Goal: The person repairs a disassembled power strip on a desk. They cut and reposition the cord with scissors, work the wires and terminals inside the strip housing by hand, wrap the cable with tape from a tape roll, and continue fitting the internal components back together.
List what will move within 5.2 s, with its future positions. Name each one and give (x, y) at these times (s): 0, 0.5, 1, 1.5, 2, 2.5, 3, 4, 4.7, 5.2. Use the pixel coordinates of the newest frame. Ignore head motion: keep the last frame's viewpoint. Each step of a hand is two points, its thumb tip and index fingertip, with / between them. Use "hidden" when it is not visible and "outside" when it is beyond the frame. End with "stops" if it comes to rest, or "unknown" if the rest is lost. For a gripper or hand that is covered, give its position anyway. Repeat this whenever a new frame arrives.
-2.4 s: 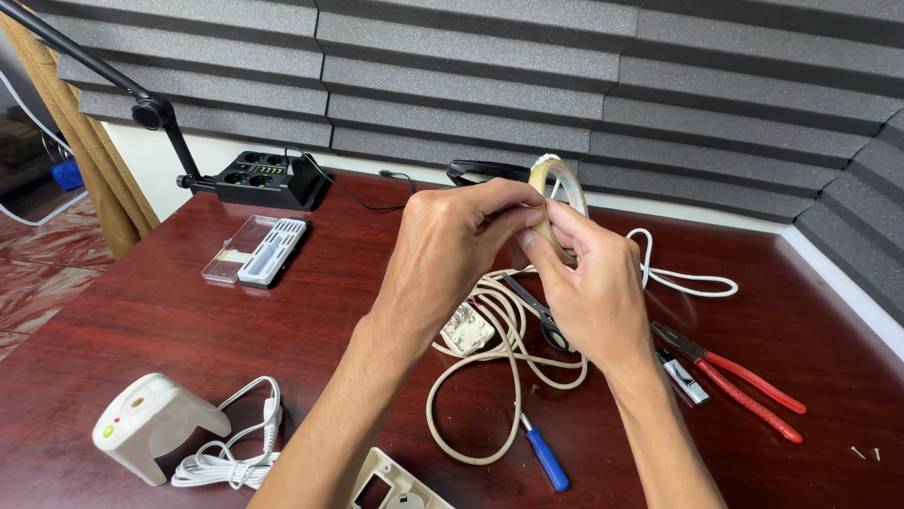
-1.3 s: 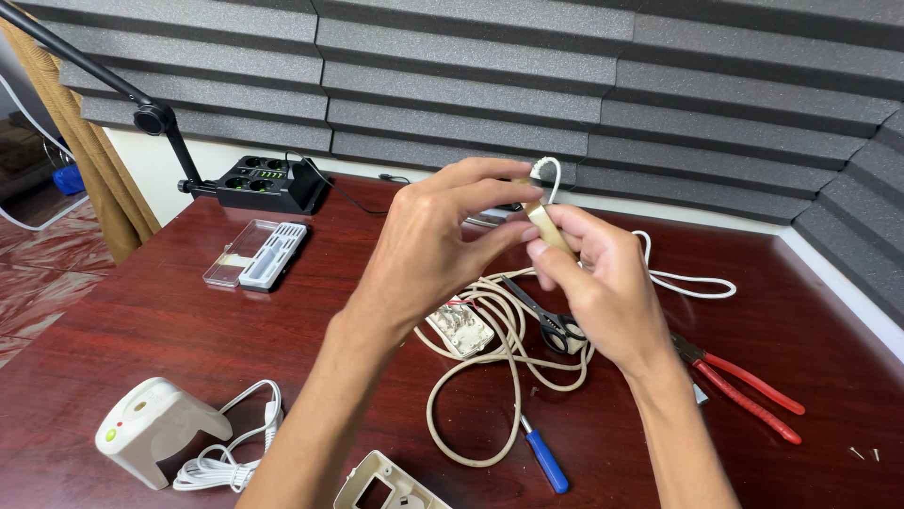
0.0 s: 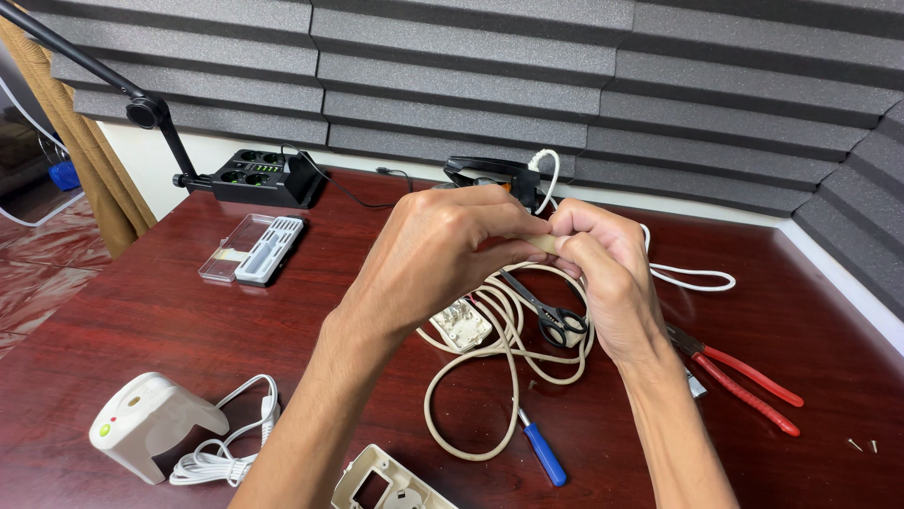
yellowish clear tape roll: (542, 243) (540, 238) (543, 241) (542, 238) (544, 241) (544, 225) (546, 205) (547, 214) (552, 235) (560, 201)
left hand: (543, 254)/(545, 226) (540, 248)/(541, 223) (540, 251)/(542, 225) (540, 249)/(542, 222) (543, 252)/(545, 221) (523, 223)/(532, 193) (509, 207)/(527, 183) (514, 221)/(504, 203) (525, 232)/(509, 252) (541, 206)/(552, 220)
right hand: (565, 242)/(556, 262) (561, 239)/(562, 257) (561, 242)/(558, 256) (568, 246)/(550, 252) (563, 244)/(552, 256) (565, 243)/(538, 232) (548, 225)/(532, 211) (535, 237)/(533, 206) (562, 247)/(546, 233) (584, 197)/(558, 198)

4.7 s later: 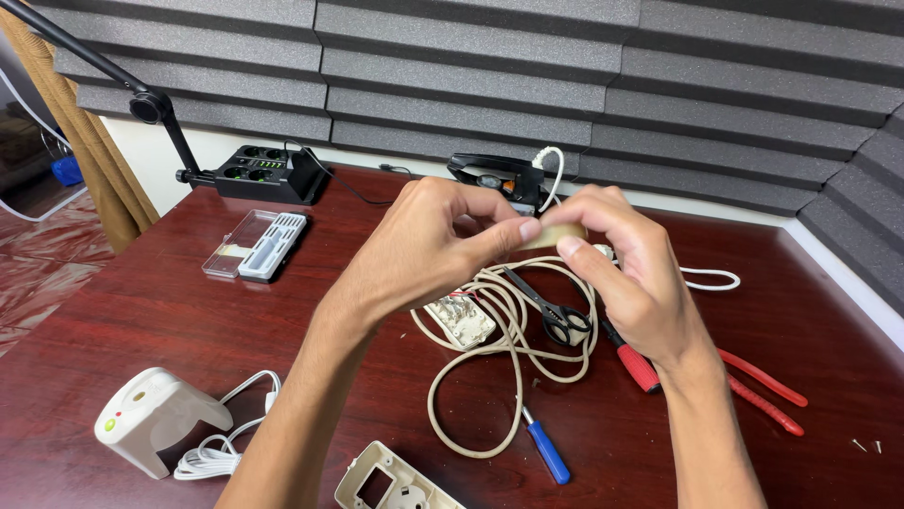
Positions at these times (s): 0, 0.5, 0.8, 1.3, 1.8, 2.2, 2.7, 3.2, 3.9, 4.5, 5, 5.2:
yellowish clear tape roll: (557, 233) (564, 199) (564, 203) (563, 202) (558, 202) (580, 192) (558, 155) (571, 172) stops
left hand: (529, 230)/(512, 249) (545, 203)/(557, 217) (547, 218)/(559, 226) (535, 208)/(564, 216) (539, 212)/(555, 219) (560, 225)/(571, 207) (543, 197)/(543, 151) (542, 196)/(541, 179) (533, 193)/(528, 180) (525, 198)/(523, 188) (525, 207)/(509, 200) (533, 193)/(524, 172)
right hand: (566, 245)/(550, 231) (589, 195)/(563, 196) (598, 190)/(569, 191) (599, 187)/(566, 188) (591, 190)/(560, 190) (608, 182)/(577, 184) (549, 218)/(559, 152) (536, 221)/(549, 176) (537, 222)/(548, 181) (539, 226)/(552, 184) (535, 222)/(542, 185) (539, 221)/(550, 181)

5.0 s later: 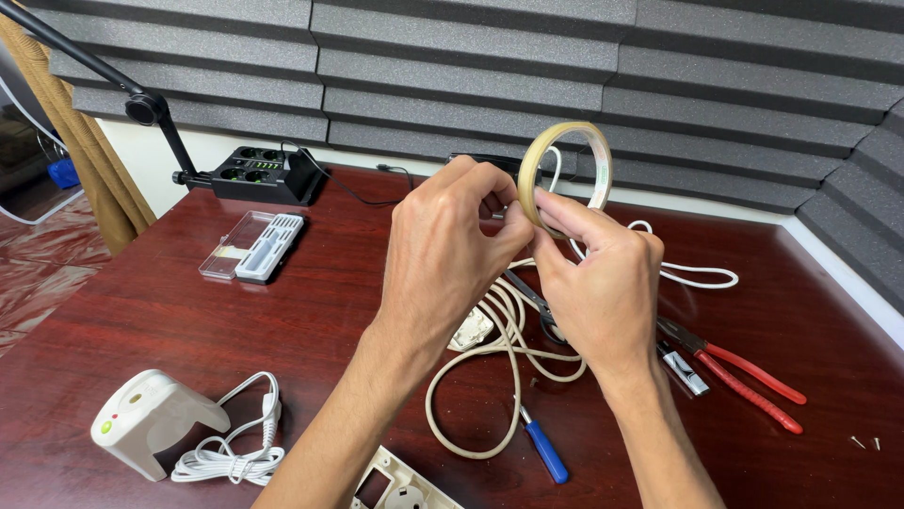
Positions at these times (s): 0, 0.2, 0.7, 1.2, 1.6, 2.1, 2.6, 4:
yellowish clear tape roll: (565, 177) (571, 175) (566, 176) (561, 175) (556, 195) (562, 195) stops
left hand: (522, 207)/(506, 199) (529, 192)/(520, 172) (534, 197)/(532, 177) (547, 205)/(524, 139) (569, 274)/(560, 128) (567, 259)/(581, 143) (571, 254)/(581, 150) (560, 251)/(576, 153)
right hand: (532, 222)/(539, 184) (536, 220)/(547, 180) (537, 224)/(551, 178) (553, 223)/(549, 192) (595, 215)/(536, 196) (588, 214)/(557, 226) (592, 223)/(568, 235) (585, 228)/(560, 234)

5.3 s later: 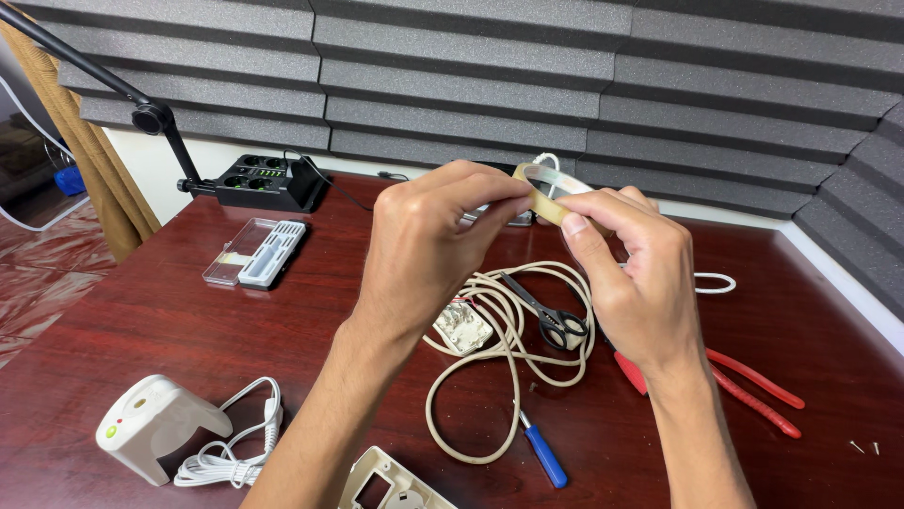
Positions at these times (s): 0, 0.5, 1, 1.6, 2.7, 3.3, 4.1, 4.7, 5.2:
yellowish clear tape roll: (554, 195) (570, 201) (566, 208) (575, 203) (575, 205) (573, 206) (578, 197) (578, 201) (579, 205)
left hand: (519, 201)/(523, 182) (527, 212)/(521, 192) (516, 214)/(508, 198) (534, 206)/(538, 181) (535, 205)/(534, 188) (536, 222)/(525, 203) (541, 198)/(537, 178) (538, 202)/(533, 188) (535, 207)/(529, 197)
right hand: (567, 218)/(560, 203) (563, 230)/(558, 221) (560, 233)/(550, 224) (589, 221)/(571, 209) (575, 228)/(565, 220) (579, 225)/(565, 215) (581, 221)/(571, 208) (579, 225)/(572, 214) (575, 228)/(565, 217)

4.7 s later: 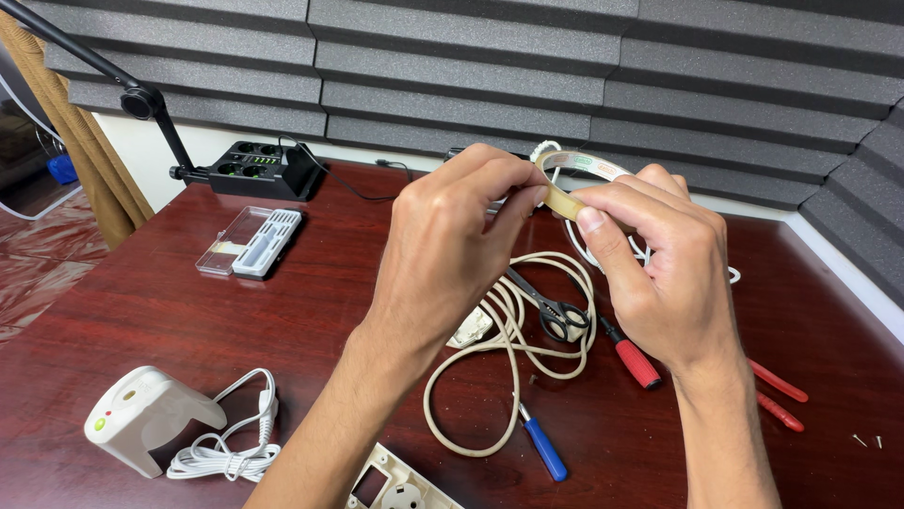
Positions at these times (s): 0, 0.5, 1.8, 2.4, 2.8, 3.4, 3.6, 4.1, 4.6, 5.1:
yellowish clear tape roll: (582, 189) (583, 193) (584, 189) (573, 199) (577, 185) (580, 190) (578, 195) (567, 197) (557, 203) (555, 216)
left hand: (540, 190)/(536, 176) (537, 196)/(532, 184) (546, 193)/(543, 171) (523, 207)/(513, 191) (529, 181)/(522, 168) (543, 187)/(539, 171) (536, 199)/(532, 188) (537, 204)/(524, 184) (557, 216)/(568, 143) (525, 204)/(562, 152)
right hand: (582, 214)/(575, 203) (578, 218)/(568, 206) (584, 214)/(576, 205) (571, 223)/(561, 215) (600, 204)/(583, 190) (581, 212)/(574, 201) (581, 216)/(575, 207) (576, 210)/(558, 201) (588, 216)/(558, 203) (583, 227)/(549, 232)

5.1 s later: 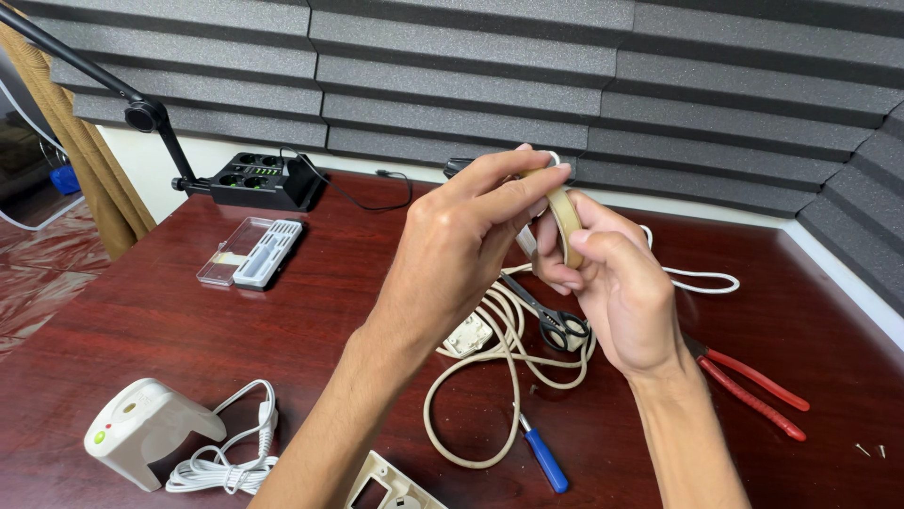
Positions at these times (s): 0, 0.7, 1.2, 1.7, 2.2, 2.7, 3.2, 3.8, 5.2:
yellowish clear tape roll: (554, 226) (557, 224) (551, 231) (560, 188) (566, 177) (566, 188) (539, 186) (533, 217) (522, 212)
left hand: (524, 214)/(560, 164) (524, 235)/(580, 179) (525, 215)/(566, 166) (549, 207)/(545, 175) (530, 208)/(527, 187) (520, 211)/(512, 205) (500, 178)/(495, 141) (501, 229)/(566, 168) (491, 187)/(508, 147)
right hand: (581, 237)/(547, 242) (580, 246)/(578, 271) (589, 261)/(540, 254) (564, 223)/(531, 164) (544, 231)/(526, 172) (530, 241)/(505, 196) (546, 239)/(509, 209) (559, 247)/(532, 261) (548, 268)/(528, 262)

